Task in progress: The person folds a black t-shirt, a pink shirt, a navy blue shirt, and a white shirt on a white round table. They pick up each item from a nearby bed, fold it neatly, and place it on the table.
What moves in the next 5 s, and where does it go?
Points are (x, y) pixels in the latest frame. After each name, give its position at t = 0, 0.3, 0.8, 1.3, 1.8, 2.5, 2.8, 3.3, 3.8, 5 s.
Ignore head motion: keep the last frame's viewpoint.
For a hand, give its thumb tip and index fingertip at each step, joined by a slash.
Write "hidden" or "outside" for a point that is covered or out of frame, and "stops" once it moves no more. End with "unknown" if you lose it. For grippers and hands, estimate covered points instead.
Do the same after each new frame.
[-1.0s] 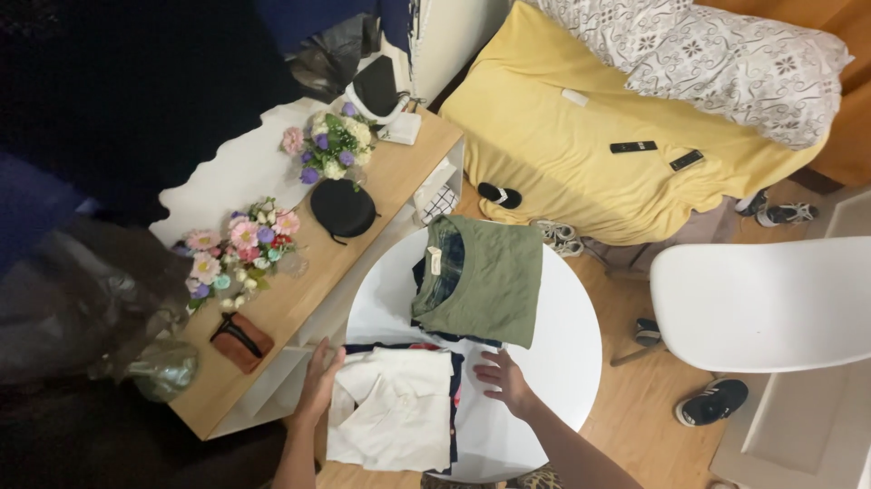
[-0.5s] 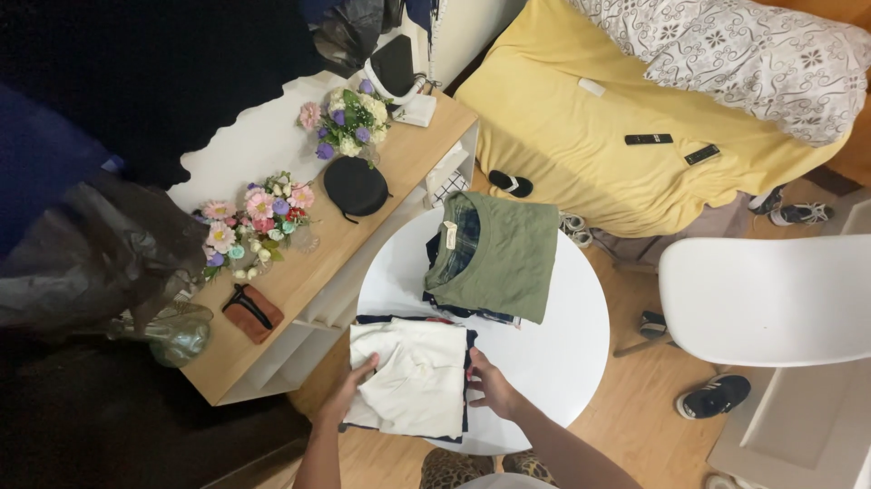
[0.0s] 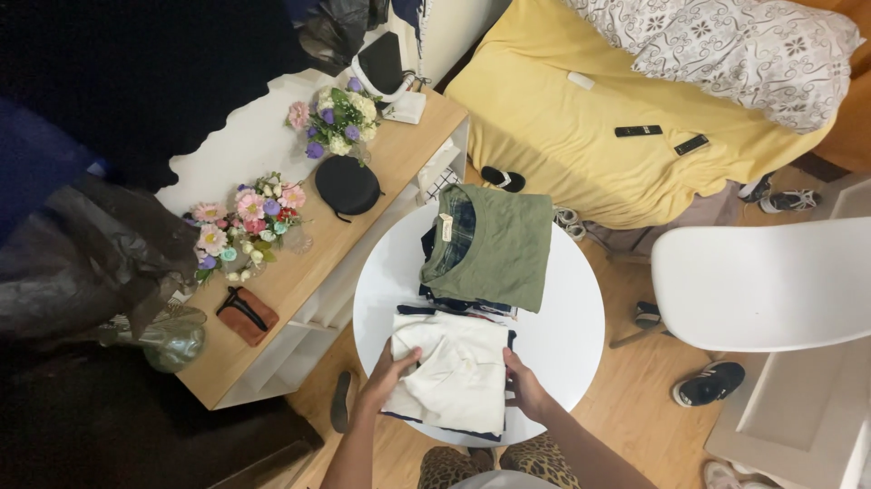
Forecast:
stack of folded clothes with white shirt on top: (449, 371) (477, 368) (468, 370) (468, 370) (476, 378) (560, 434) (600, 474) outside outside outside
white round table: (479, 321) (479, 321) (479, 321) (473, 322) (477, 335) (555, 381) (586, 410) (612, 430) (620, 432) (656, 375)
left hand: (422, 350)/(404, 330) (449, 347)/(432, 328) (396, 374)/(382, 374) (399, 390)/(371, 400) (408, 378)/(360, 381) (502, 424)/(442, 407) (542, 467)/(481, 439) outside/(518, 474) outside/(534, 488) (485, 481)/(462, 449)
right hand: (508, 347)/(499, 352) (537, 345)/(519, 358) (552, 347)/(559, 336) (556, 362)/(571, 359) (567, 371)/(574, 371) (653, 443)/(658, 438) (690, 483)/(691, 480) outside outside (646, 409)/(641, 404)

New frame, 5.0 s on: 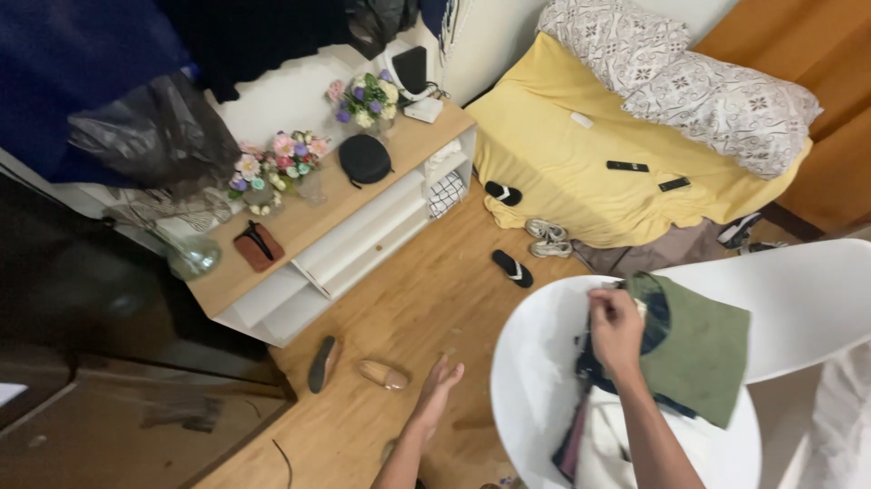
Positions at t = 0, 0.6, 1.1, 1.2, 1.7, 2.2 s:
left hand: (460, 366)/(444, 355) (394, 269)/(391, 268) (429, 168)/(417, 173) (435, 159)/(424, 165) (441, 134)/(435, 142) (446, 125)/(441, 135)
right hand: (597, 298)/(594, 294) (461, 253)/(459, 247) (481, 183)/(480, 177) (483, 173)/(483, 167) (483, 116)/(491, 119) (481, 107)/(487, 116)

